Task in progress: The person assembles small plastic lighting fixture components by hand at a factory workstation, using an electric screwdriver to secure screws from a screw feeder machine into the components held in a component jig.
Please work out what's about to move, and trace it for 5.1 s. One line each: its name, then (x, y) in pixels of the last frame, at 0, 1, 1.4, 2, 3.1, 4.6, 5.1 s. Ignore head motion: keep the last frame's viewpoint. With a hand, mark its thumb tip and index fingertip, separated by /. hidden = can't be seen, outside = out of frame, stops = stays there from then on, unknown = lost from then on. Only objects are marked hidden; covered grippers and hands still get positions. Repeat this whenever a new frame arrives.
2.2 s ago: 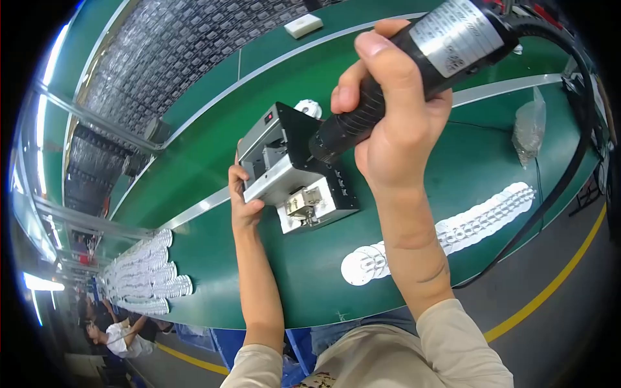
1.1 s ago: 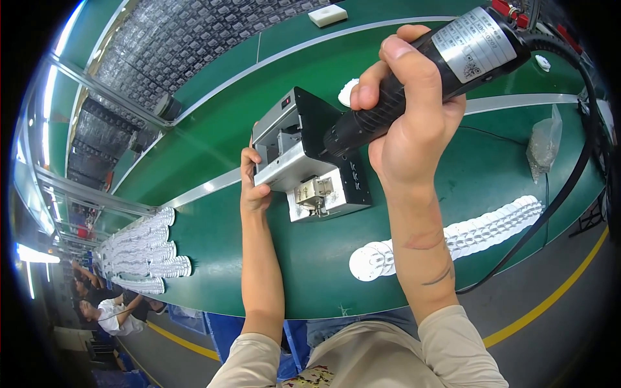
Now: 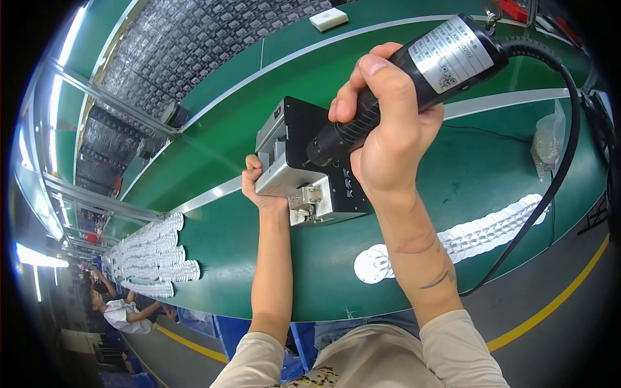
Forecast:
black electric screwdriver: (408, 85) (407, 87) (404, 85) (408, 83) (516, 106) (513, 217) (475, 234)
silver and black screw feeder machine: (305, 163) (303, 164) (304, 164) (305, 164) (311, 166) (293, 171) (293, 171)
left hand: (255, 169)/(257, 167) (252, 167)/(255, 165) (253, 168)/(255, 165) (254, 168)/(255, 166) (264, 163)/(264, 163) (314, 229)/(311, 220) (330, 260)/(316, 247)
right hand: (373, 63)/(369, 58) (370, 62)/(369, 60) (489, 80)/(376, 52) (501, 82)/(370, 48) (589, 156)/(492, 43) (574, 214)/(484, 166) (585, 241)/(517, 143)

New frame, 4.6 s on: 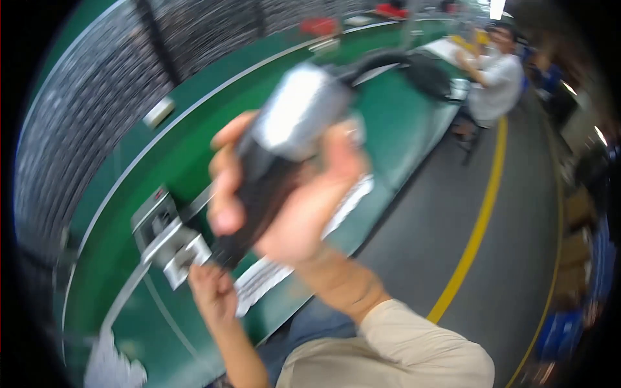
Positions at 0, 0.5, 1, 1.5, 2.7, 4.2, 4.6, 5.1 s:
black electric screwdriver: (277, 155) (260, 187) (253, 195) (246, 194) (251, 191) (225, 147) (204, 145) (195, 153)
silver and black screw feeder machine: (170, 238) (170, 238) (170, 238) (170, 238) (170, 238) (186, 233) stops
left hand: (203, 278)/(200, 273) (224, 295)/(205, 287) (235, 281)/(217, 267) (234, 281)/(219, 263) (233, 288)/(202, 254) (158, 240)/(149, 219) (154, 246)/(145, 225) (153, 250)/(146, 228)
right hand: (350, 117)/(226, 138) (348, 115)/(221, 108) (331, 129)/(221, 126) (324, 136)/(212, 128) (336, 132)/(215, 129) (272, 116)/(200, 127) (251, 113)/(185, 120) (236, 119)/(178, 129)

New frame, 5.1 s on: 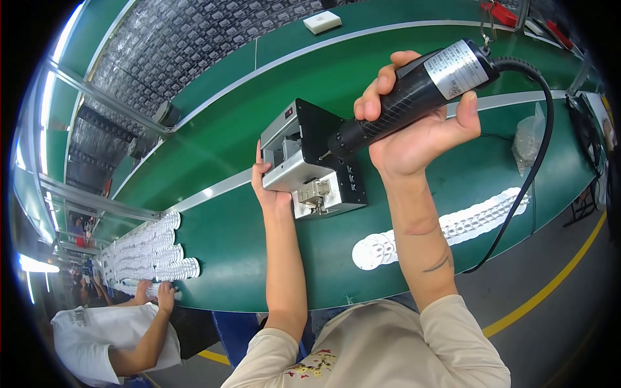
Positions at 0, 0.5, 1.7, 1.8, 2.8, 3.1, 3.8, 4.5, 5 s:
black electric screwdriver: (411, 97) (400, 102) (382, 102) (382, 102) (383, 97) (437, 86) (493, 124) (477, 130) (474, 168)
silver and black screw feeder machine: (310, 161) (307, 161) (301, 162) (301, 162) (304, 161) (304, 160) (328, 154) stops
left hand: (266, 165)/(262, 137) (264, 165)/(260, 141) (263, 165)/(260, 141) (263, 165)/(260, 142) (264, 164)/(262, 141) (261, 165)/(259, 142) (298, 152)/(289, 128) (383, 288)/(375, 292) (392, 223)/(385, 192)
right hand: (482, 95)/(393, 57) (467, 101)/(380, 64) (391, 89)/(360, 78) (390, 89)/(359, 79) (396, 77)/(358, 61) (440, 59)/(420, 51) (529, 87)/(500, 67) (524, 108)/(496, 74) (537, 147)/(510, 109)

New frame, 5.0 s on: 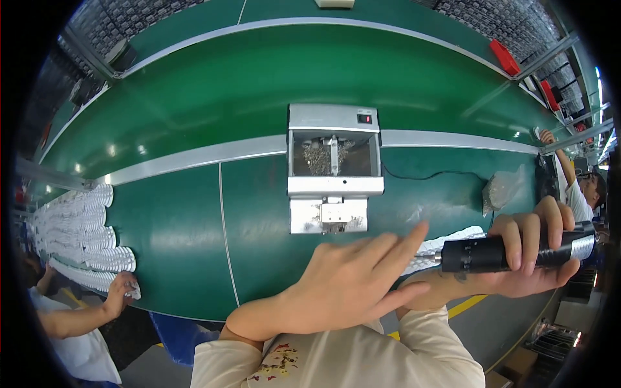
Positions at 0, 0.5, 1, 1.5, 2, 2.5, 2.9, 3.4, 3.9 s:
black electric screwdriver: (514, 251) (523, 262) (529, 251) (510, 244) (499, 226) (519, 214) (537, 221) (537, 225) (539, 228)
silver and black screw feeder machine: (333, 168) (333, 168) (333, 168) (333, 159) (336, 155) (339, 150) (325, 166) (303, 165) (299, 166)
left hand: (409, 276)/(413, 242) (396, 285)/(391, 278) (252, 139)/(251, 98) (264, 162)/(287, 134) unknown
right hand: (571, 265)/(567, 224) (574, 270)/(572, 231) (569, 287)/(577, 246) (569, 278)/(574, 236) (567, 244)/(562, 200) (564, 242)/(562, 201) (566, 236)/(561, 189) (560, 244)/(558, 196) (562, 250)/(561, 195)

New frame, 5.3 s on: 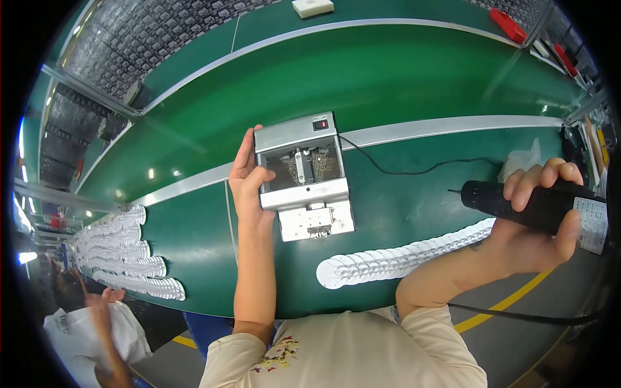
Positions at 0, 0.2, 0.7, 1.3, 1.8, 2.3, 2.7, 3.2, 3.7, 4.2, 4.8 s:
black electric screwdriver: (539, 209) (531, 208) (516, 228) (440, 217) (487, 180) (449, 152) (422, 164) (371, 248) (441, 191) (376, 156) (376, 156)
silver and black screw feeder machine: (304, 175) (308, 175) (312, 173) (312, 173) (312, 173) (312, 173) (312, 173) (312, 173) (314, 174) (307, 174) (320, 173)
left hand: (268, 174)/(254, 129) (279, 166)/(261, 124) (257, 163)/(266, 150) (271, 159)/(282, 156) (263, 162)/(270, 162) (270, 163)/(275, 162) (272, 164)/(275, 162) (274, 162)/(277, 158) (280, 168)/(271, 138) (278, 162)/(284, 144) (271, 158)/(292, 147)
right hand: (574, 232)/(563, 158) (571, 221)/(558, 155) (579, 255)/(576, 169) (524, 269)/(519, 160) (496, 169)/(490, 128) (413, 141)/(435, 114) (381, 181)/(404, 126) (330, 305)/(333, 233) (374, 188)/(421, 138) (352, 189)/(379, 162) (358, 162)/(355, 156)

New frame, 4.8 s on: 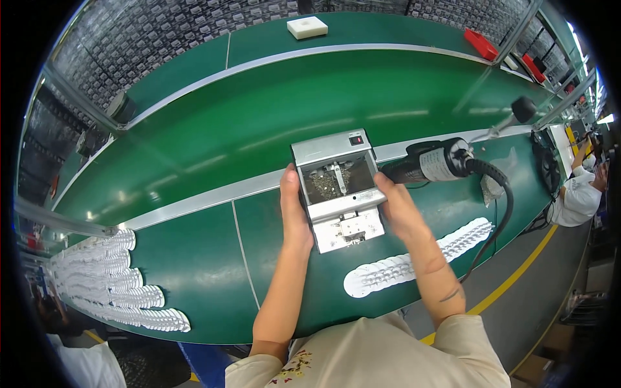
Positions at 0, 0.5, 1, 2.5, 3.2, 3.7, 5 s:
silver and black screw feeder machine: (339, 189) (344, 196) (345, 201) (344, 203) (344, 206) (345, 196) (353, 197)
left hand: (288, 175)/(299, 165) (301, 195)/(293, 166) (305, 214)/(291, 170) (305, 229)/(284, 173) unknown
right hand: (371, 177)/(360, 173) (389, 185)/(379, 171) (391, 195)/(389, 170) (394, 201)/(390, 173) (395, 199)/(389, 173) (388, 194)/(388, 172) (379, 181)/(382, 167)

